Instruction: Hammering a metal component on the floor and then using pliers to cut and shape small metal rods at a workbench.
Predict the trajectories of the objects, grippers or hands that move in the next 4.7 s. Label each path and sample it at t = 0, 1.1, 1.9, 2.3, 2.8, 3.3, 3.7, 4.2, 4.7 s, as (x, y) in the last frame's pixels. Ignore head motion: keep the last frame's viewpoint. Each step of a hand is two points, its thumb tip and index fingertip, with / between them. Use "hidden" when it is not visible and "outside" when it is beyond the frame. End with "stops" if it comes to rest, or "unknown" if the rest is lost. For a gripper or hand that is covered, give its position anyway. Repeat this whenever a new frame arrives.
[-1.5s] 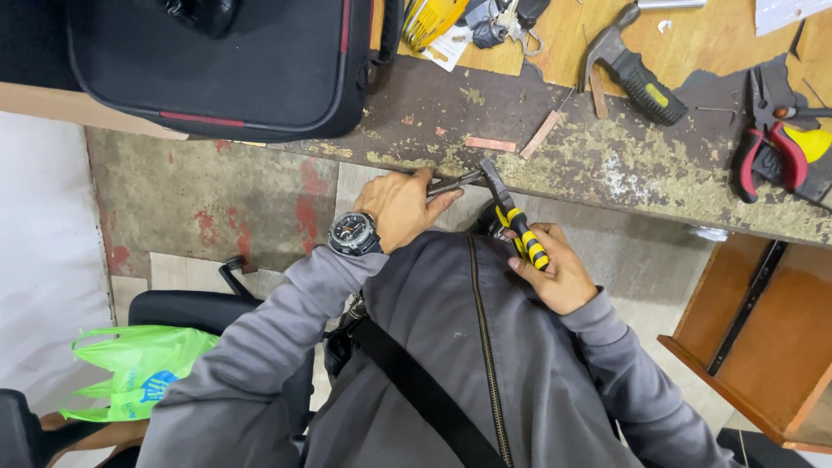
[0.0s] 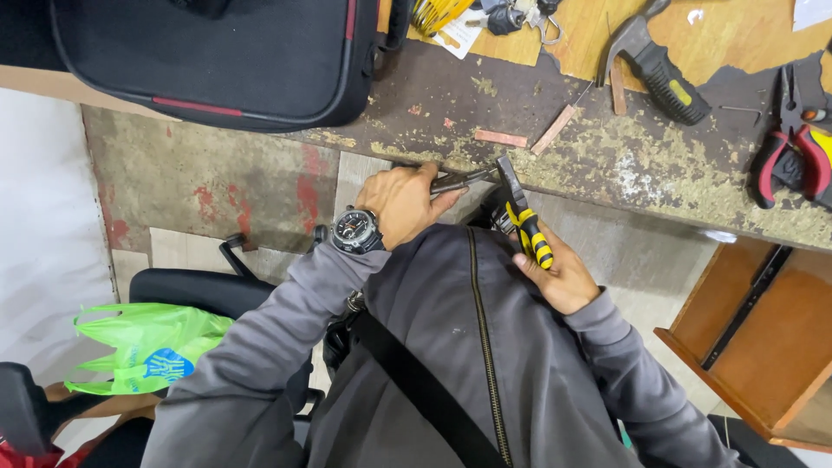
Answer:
steel locking pliers: (450, 183) (451, 182) (449, 183) (447, 183) (444, 185) (436, 201) (436, 187) (452, 177) (484, 174)
yellow and black pliers: (523, 212) (521, 217) (518, 217) (516, 217) (512, 217) (503, 233) (500, 223) (602, 212) (619, 201)
thin metal rod: (487, 170) (487, 171) (485, 172) (481, 173) (478, 177) (472, 175) (467, 173) (484, 143) (520, 135)
left hand: (457, 193)/(428, 186) (458, 192)/(428, 184) (459, 191)/(428, 183) (457, 194)/(427, 184) (453, 195)/(428, 186) (451, 194)/(425, 188) (447, 190)/(425, 192) (454, 178)/(458, 226) (484, 172)/(492, 225)
right hand: (514, 256)/(526, 216) (513, 257)/(528, 210) (516, 259)/(522, 233) (514, 258)/(529, 225) (510, 276)/(506, 252) (512, 287)/(499, 262) (501, 279)/(501, 277) (573, 258)/(568, 259) (591, 244)/(636, 196)

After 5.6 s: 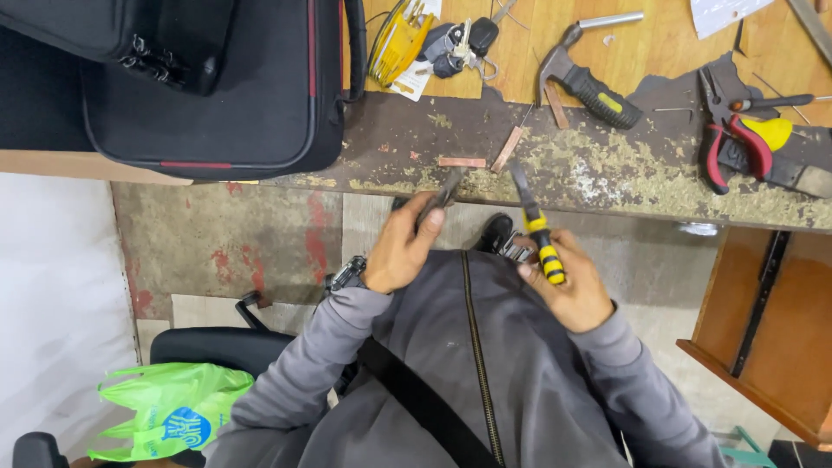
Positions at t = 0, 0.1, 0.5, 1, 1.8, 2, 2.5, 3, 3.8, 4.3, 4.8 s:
steel locking pliers: (441, 199) (447, 194) (455, 185) (482, 169) (476, 181) (470, 183) (462, 171) (433, 180) (416, 202) (439, 202) (464, 194)
yellow and black pliers: (536, 221) (546, 207) (578, 148) (548, 101) stops
thin metal rod: (449, 142) (448, 141) (445, 121) hidden hidden hidden hidden (458, 139) (534, 96) (579, 107) (577, 105)
left hand: (441, 209)/(451, 210) (443, 194)/(478, 214) (454, 175)/(486, 171) (480, 164)/(502, 172) (474, 223)/(474, 221) (482, 213)/(479, 216) (487, 212)/(477, 226) (418, 202)/(409, 239) (409, 220)/(427, 227) (436, 256)/(443, 181) (428, 240)/(477, 182)
right hand: (521, 269)/(518, 246) (523, 251)/(520, 229) (563, 192)/(590, 178) (488, 222)/(484, 220) (482, 204)/(482, 221) (473, 202)/(478, 221) (467, 204)/(469, 224) (478, 201)/(485, 195) (527, 118)/(519, 107) (582, 108)/(568, 114) (578, 108)/(566, 109)

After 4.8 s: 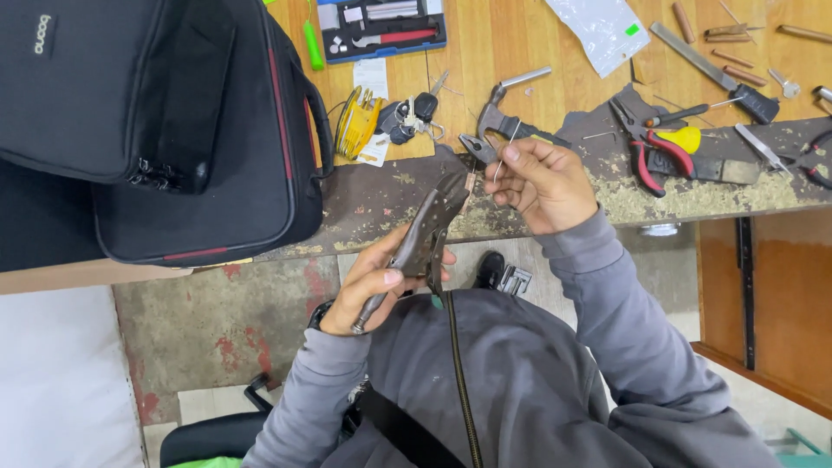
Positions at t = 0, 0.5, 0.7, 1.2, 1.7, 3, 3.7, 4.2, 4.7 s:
steel locking pliers: (425, 238) (422, 243) (422, 246) (423, 246) (437, 262) (445, 273) (449, 255) (455, 265) (457, 270)
thin metal rod: (506, 151) (492, 166) (490, 167) (482, 201) (483, 231) (493, 216) (488, 208) (492, 220) (483, 229)
left hand: (401, 281)/(436, 226) (392, 284)/(434, 227) (396, 285)/(437, 229) (389, 286)/(437, 238) (394, 312)/(446, 263) (425, 324)/(449, 268) (423, 302)/(452, 248) (436, 317)/(459, 259) (467, 299)/(471, 280)
right hand: (507, 152)/(499, 155) (494, 173)/(482, 170) (491, 175)/(478, 172) (496, 188)/(482, 188) (496, 217)/(483, 216) (498, 222)/(484, 213) (496, 200)/(483, 198) (501, 215)/(491, 215) (486, 226)/(475, 221)

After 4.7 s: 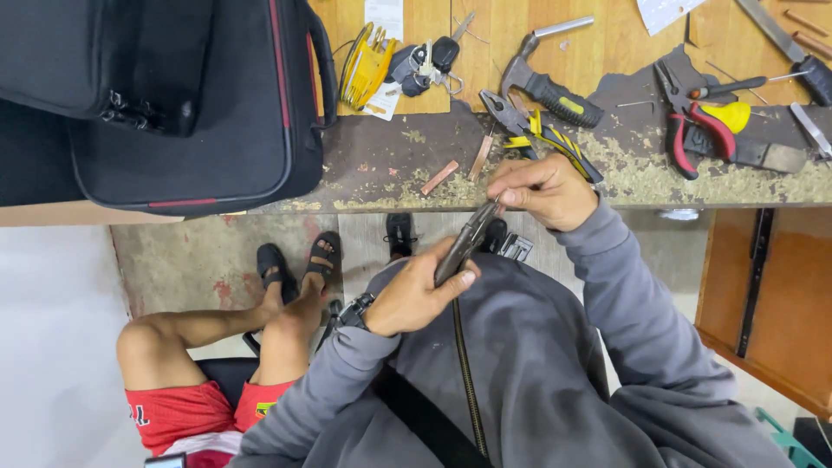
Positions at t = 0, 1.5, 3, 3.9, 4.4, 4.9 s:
steel locking pliers: (464, 244) (462, 261) (441, 211) (464, 258) (444, 232) (479, 197)
thin metal rod: (497, 202) (490, 225) (449, 158) (482, 220) (453, 191) (494, 153)
left hand: (472, 275)/(478, 256) (471, 290)/(476, 287) (469, 222)/(472, 230) (489, 278)/(497, 295) (482, 248)/(476, 265) (517, 212)/(492, 196)
right hand: (500, 198)/(488, 192) (494, 218)/(489, 215) (515, 184)/(501, 162) (486, 210)/(475, 212) (486, 226)/(474, 180) (444, 250)/(469, 216)

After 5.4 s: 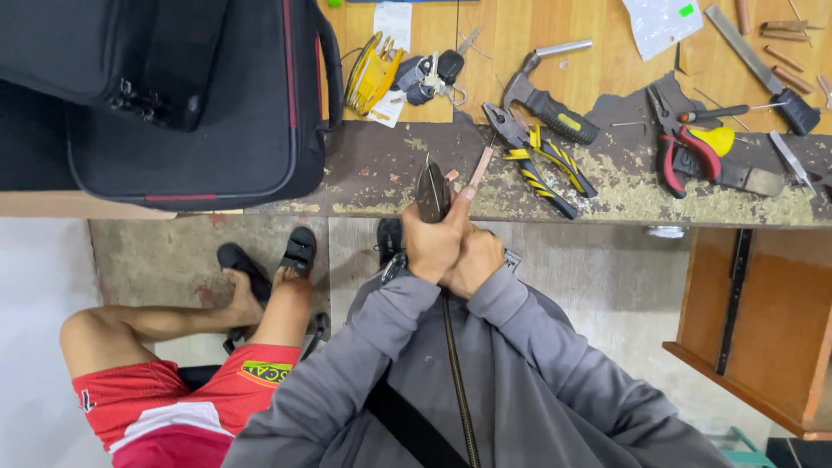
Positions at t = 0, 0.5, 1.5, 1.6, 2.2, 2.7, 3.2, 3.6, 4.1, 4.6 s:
steel locking pliers: (433, 195) (435, 188) (450, 202) (450, 201) (400, 199) (400, 180) (416, 179) (414, 182) stops
small claw hammer: (542, 104) (542, 104) (542, 104) (542, 104) (549, 101) (583, 74) (450, 168) (469, 176) (491, 173) (491, 183)
left hand: (469, 195)/(460, 206) (472, 179)/(464, 195) (452, 204)/(439, 170) (452, 207)/(441, 174) (408, 186)/(407, 175) (409, 173)/(409, 159) (423, 176)/(417, 157) (429, 178)/(420, 160) stops
right hand: (424, 264)/(454, 242) (438, 253)/(461, 239) (433, 273)/(442, 239) (436, 279)/(443, 242) (557, 116)/(569, 97) (591, 100)/(584, 107) (493, 197)/(479, 150) (496, 214)/(490, 173) (510, 214)/(505, 164) (519, 223)/(518, 178)

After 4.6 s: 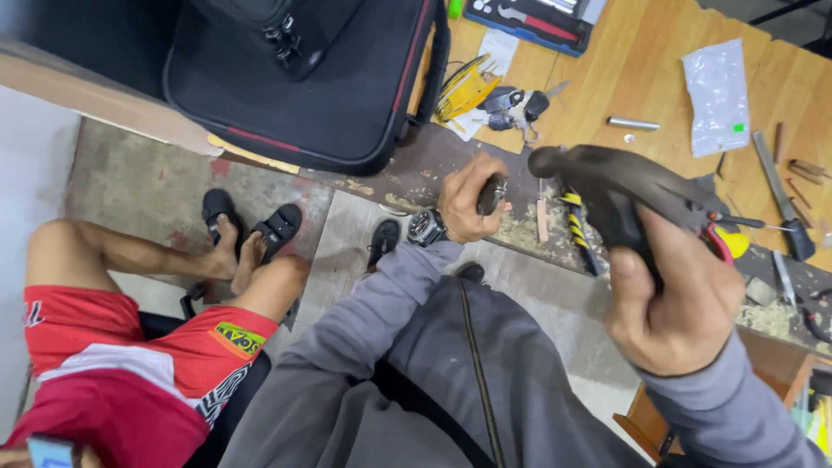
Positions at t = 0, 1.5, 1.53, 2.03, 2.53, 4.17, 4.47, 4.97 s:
steel locking pliers: (491, 195) (462, 171) (463, 173) (482, 204) (487, 200) hidden hidden (514, 198)
small claw hammer: (616, 208) (649, 153) (647, 154) (639, 165) stops
left hand: (505, 195)/(504, 176) (482, 189)/(501, 167) (479, 194)/(502, 173) (499, 229)/(531, 208) (513, 190)/(522, 174) (595, 184)/(595, 183) (566, 254)/(553, 248) (541, 232)/(527, 232)
right hand: (611, 252)/(621, 213) (644, 181)/(658, 141) (642, 183)/(656, 143) (632, 191)/(639, 155) (486, 239)/(485, 226) (552, 239)/(540, 211) (555, 253)/(564, 226) (509, 218)/(511, 218)

